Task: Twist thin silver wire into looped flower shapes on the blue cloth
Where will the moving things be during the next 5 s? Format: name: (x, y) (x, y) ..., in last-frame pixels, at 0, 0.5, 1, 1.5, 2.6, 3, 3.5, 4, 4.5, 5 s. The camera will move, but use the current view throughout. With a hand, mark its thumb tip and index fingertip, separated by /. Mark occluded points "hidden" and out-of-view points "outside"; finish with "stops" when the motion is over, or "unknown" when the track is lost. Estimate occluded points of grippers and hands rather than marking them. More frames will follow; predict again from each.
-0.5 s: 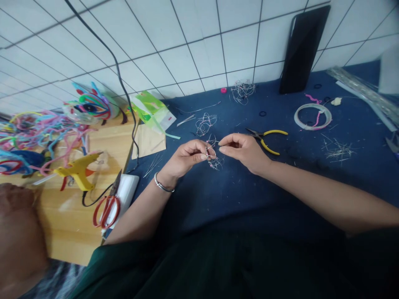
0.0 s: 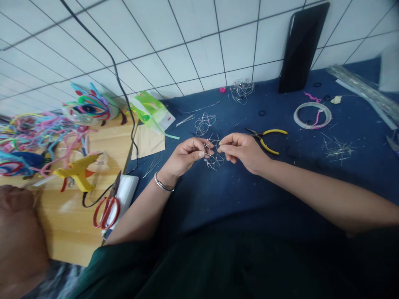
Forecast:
looped silver wire flower: (213, 153) (212, 152) (213, 152) (214, 155) (213, 164) (212, 160) (210, 147) (208, 143) (211, 141) (214, 138)
left hand: (206, 155)/(205, 153) (205, 153)/(203, 150) (205, 153)/(204, 151) (205, 155)/(203, 152) (208, 159)/(208, 157) (206, 154)/(212, 151) (194, 138)/(200, 139) (193, 139)/(192, 135) (196, 145)/(196, 145) (203, 145)/(202, 147)
right hand: (222, 148)/(222, 148) (223, 146)/(223, 146) (222, 148)/(220, 145) (224, 140)/(221, 141) (221, 147)/(219, 149) (221, 145)/(221, 148) (223, 141)/(224, 141) (223, 138)/(225, 138) (226, 137)/(227, 136) (227, 135)/(229, 134)

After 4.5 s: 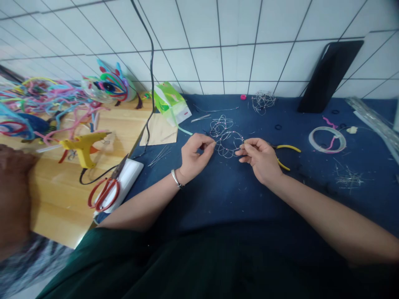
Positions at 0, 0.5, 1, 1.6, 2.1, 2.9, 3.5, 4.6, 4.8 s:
left hand: (214, 145)/(213, 146) (220, 147)/(217, 148) (220, 145)/(220, 150) (219, 146)/(221, 148) (221, 148)/(220, 148) stops
right hand: (245, 144)/(246, 143) (247, 142)/(248, 142) (242, 146)/(245, 143) (242, 146)/(243, 145) (241, 144)/(242, 144) (239, 144)/(239, 145) (239, 143)/(238, 146) (233, 157)/(232, 157) (234, 156)/(234, 157)

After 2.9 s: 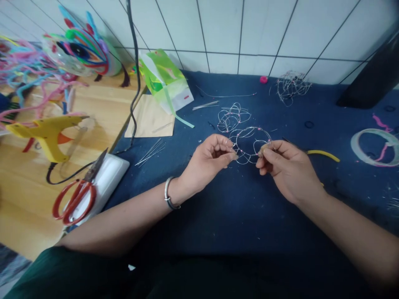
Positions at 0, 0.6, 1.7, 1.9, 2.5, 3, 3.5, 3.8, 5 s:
looped silver wire flower: (251, 145) (253, 145) (256, 145) (256, 145) (257, 146) (259, 145) (258, 145) (259, 145) (257, 148)
left hand: (236, 155)/(232, 148) (237, 155)/(233, 149) (240, 157)/(236, 153) (241, 157)/(237, 153) (237, 154)/(235, 151) (240, 155)/(235, 150) (244, 163)/(240, 157) (243, 162)/(240, 156) (241, 160)/(239, 163)
right hand: (264, 151)/(263, 151) (264, 149)/(262, 152) (253, 167)/(252, 167) (254, 166)/(253, 168) (257, 166)/(254, 169) (256, 167)/(253, 168) (258, 168)/(252, 170) (258, 168)/(253, 170) (257, 171)/(249, 173)

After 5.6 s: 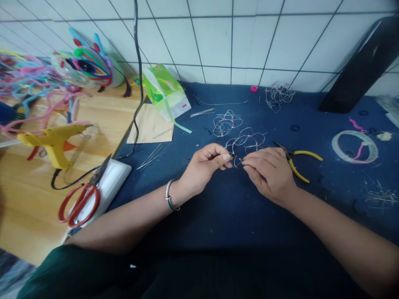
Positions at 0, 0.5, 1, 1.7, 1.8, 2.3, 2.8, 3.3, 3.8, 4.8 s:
looped silver wire flower: (245, 146) (248, 151) (248, 153) (245, 154) (243, 153) (240, 150) stops
left hand: (231, 156)/(230, 159) (236, 161)/(235, 164) (238, 164)/(236, 168) (239, 164)/(233, 159) (237, 164)/(232, 156) (237, 161)/(229, 153) (240, 163)/(232, 154) (238, 162)/(231, 153) (239, 163)/(233, 155) (237, 163)/(232, 157)
right hand: (246, 167)/(243, 165) (246, 164)/(245, 168) (246, 166)/(242, 170) (245, 167)/(244, 175) (245, 167)/(243, 174) (245, 162)/(241, 164) (246, 167)/(241, 168) (244, 167)/(239, 167) (245, 167)/(241, 168) (247, 165)/(243, 168)

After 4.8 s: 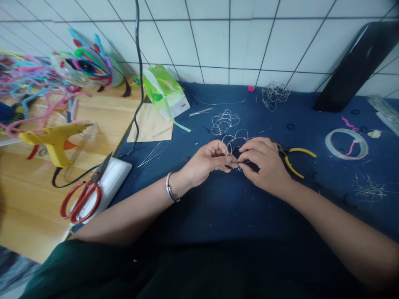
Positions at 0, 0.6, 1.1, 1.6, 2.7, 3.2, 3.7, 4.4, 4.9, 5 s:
left hand: (234, 159)/(229, 154) (234, 159)/(229, 155) (237, 163)/(232, 159) (236, 166)/(232, 161) (235, 165)/(232, 161) (234, 168)/(231, 162) (233, 159)/(229, 154) (231, 156)/(221, 154) (234, 157)/(226, 157) (231, 154)/(223, 155)
right hand: (244, 162)/(240, 165) (243, 162)/(240, 167) (245, 163)/(245, 169) (243, 167)/(243, 171) (241, 166)/(242, 171) (240, 170)/(240, 174) (240, 169)/(240, 164) (248, 162)/(241, 166) (245, 165)/(240, 166) (246, 165)/(241, 166)

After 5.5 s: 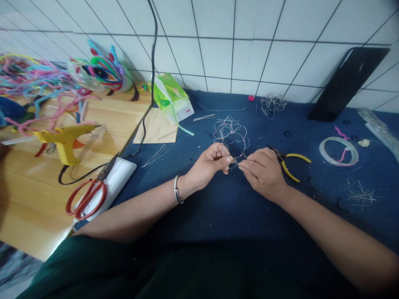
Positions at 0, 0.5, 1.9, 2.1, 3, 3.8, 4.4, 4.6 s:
looped silver wire flower: (234, 147) (238, 145) (240, 146) (239, 146) (239, 147) (239, 153) (238, 157) (238, 158)
left hand: (234, 158)/(228, 157) (230, 158)/(227, 147) (231, 158)/(229, 149) (232, 159)/(229, 150) (233, 161)/(230, 152) (235, 161)/(235, 160) stops

